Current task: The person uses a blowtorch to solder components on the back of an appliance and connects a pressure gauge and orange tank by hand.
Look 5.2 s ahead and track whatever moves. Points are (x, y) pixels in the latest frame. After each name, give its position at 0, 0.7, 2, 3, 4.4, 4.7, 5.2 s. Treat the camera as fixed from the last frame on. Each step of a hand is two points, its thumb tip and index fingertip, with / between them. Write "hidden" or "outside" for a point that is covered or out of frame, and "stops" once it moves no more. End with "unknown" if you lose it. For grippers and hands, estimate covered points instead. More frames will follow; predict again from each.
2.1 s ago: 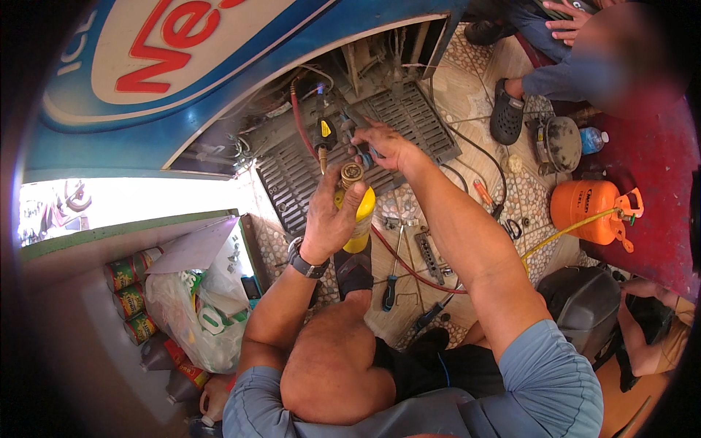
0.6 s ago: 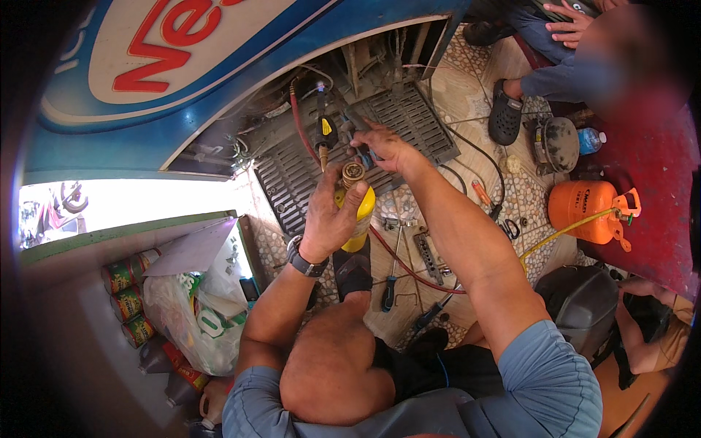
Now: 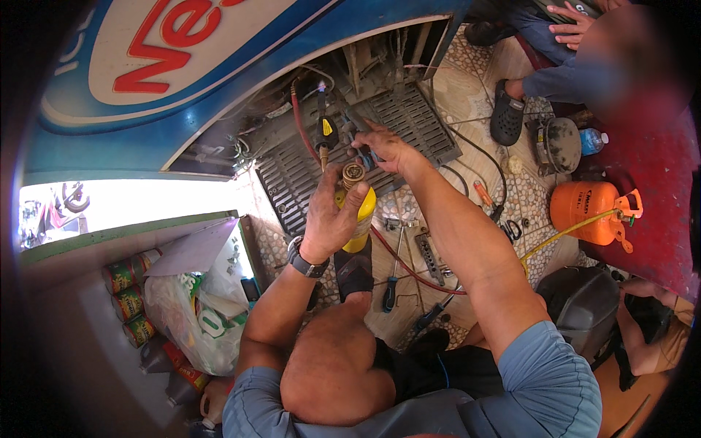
blowtorch with yellow gas cylinder: (357, 196) (357, 197) (333, 204) stops
pliers with teal handles: (356, 132) (362, 135) (389, 209) (380, 202) (357, 134) (356, 128) (376, 181)
left hand: (366, 184)/(353, 169) (365, 185)/(353, 171) (337, 193)/(327, 178) stops
right hand: (351, 141)/(345, 122) (356, 144)/(350, 129) (391, 235)/(395, 215) (378, 223)/(381, 204) (353, 159)/(363, 136) (352, 153)/(363, 129) (373, 202)/(377, 177)

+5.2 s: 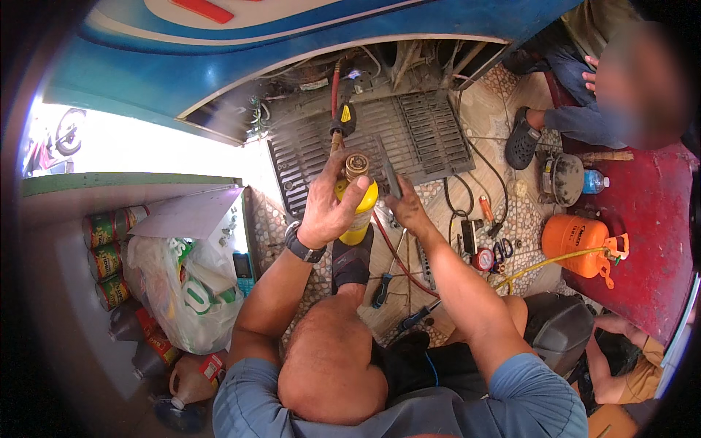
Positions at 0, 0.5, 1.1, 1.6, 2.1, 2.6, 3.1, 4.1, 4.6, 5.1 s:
blowtorch with yellow gas cylinder: (358, 188) (363, 188) (362, 189) (361, 188) (366, 188) (372, 186) stops
pliers with teal handles: (390, 175) (401, 213) (398, 212) (398, 213) (401, 217) (404, 219) (405, 221) (404, 221) (403, 217) (409, 184)
left hand: (367, 179)/(359, 161) (371, 177)/(362, 162) (372, 179)/(358, 161) (370, 177)/(359, 159) (383, 177)/(366, 157) (393, 177)/(372, 157) stops
right hand: (384, 196)/(391, 172) (402, 237)/(406, 217) (399, 242)/(408, 217) (399, 243)/(409, 217) (402, 241)/(408, 216) (405, 241)/(410, 217) (404, 241)/(407, 217) (404, 240)/(408, 215) (402, 238)/(408, 214) (402, 205)/(409, 179)

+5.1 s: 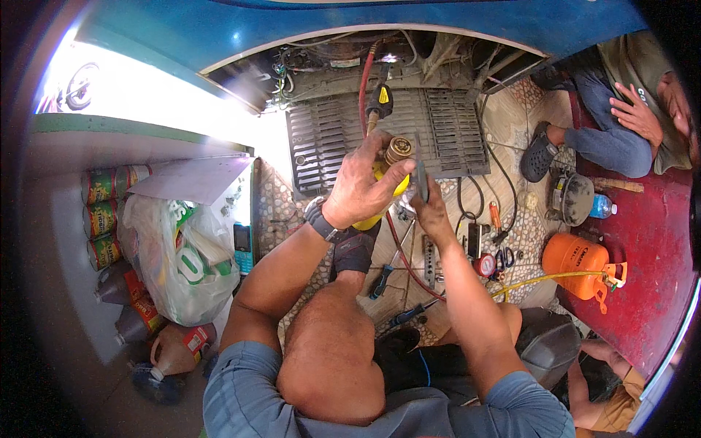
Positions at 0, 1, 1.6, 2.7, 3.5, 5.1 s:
pliers with teal handles: (421, 178) (409, 110) (410, 111) (405, 109) (402, 103) (405, 206)
right hand: (411, 198)/(421, 173) (401, 128)/(416, 107) (403, 130)/(416, 108) (396, 130)/(407, 107) (392, 125)/(402, 105) (399, 219)/(402, 205)

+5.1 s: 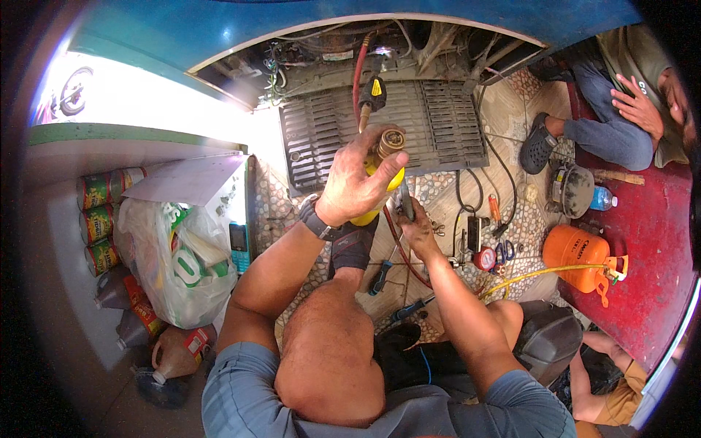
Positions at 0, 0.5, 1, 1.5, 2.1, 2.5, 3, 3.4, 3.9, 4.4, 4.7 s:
pliers with teal handles: (403, 200) (403, 199) (403, 196) (401, 194) (406, 192) (411, 162) (406, 109) (398, 92) stops
right hand: (397, 214)/(399, 200) (399, 214)/(403, 196) (396, 210)/(399, 190) (395, 210)/(404, 187) (396, 207)/(404, 184) (401, 183)/(406, 163) (398, 137)/(407, 115) (389, 117)/(403, 94) (383, 108)/(400, 92) stops

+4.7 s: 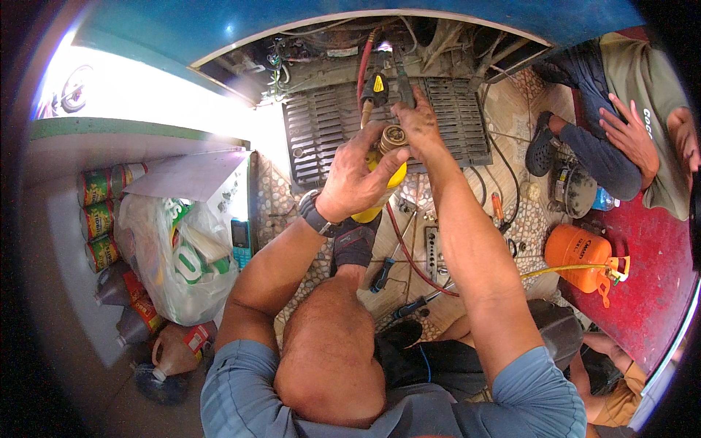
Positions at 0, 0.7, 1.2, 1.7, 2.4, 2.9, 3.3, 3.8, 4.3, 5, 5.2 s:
blowtorch with yellow gas cylinder: (389, 163) (388, 164) (391, 164) (392, 165) (391, 167) (391, 166) (393, 170) (391, 179) (387, 196) (384, 197) (385, 191)
pliers with teal handles: (402, 83) (402, 84) (404, 83) (405, 83) (404, 83) (406, 83) (405, 87) (428, 196) (433, 236) (424, 233) (426, 233)
left hand: (408, 154)/(392, 133) (409, 155)/(391, 132) (410, 155)/(394, 132) (411, 155)/(393, 133) (411, 158)/(393, 134) (411, 156)/(394, 132) (411, 162)/(395, 134) (412, 168)/(392, 142) (402, 185)/(392, 162) (392, 187)/(387, 167) (394, 179)/(387, 158)
right hand: (392, 102)/(408, 89) (393, 104)/(407, 88) (396, 100)/(410, 87) (399, 104)/(413, 85) (396, 104)/(408, 86) (398, 104)/(409, 88) (399, 111)/(414, 92) (423, 222)/(427, 198) (431, 259)/(439, 234) (423, 260)/(435, 238) (422, 259)/(433, 237)

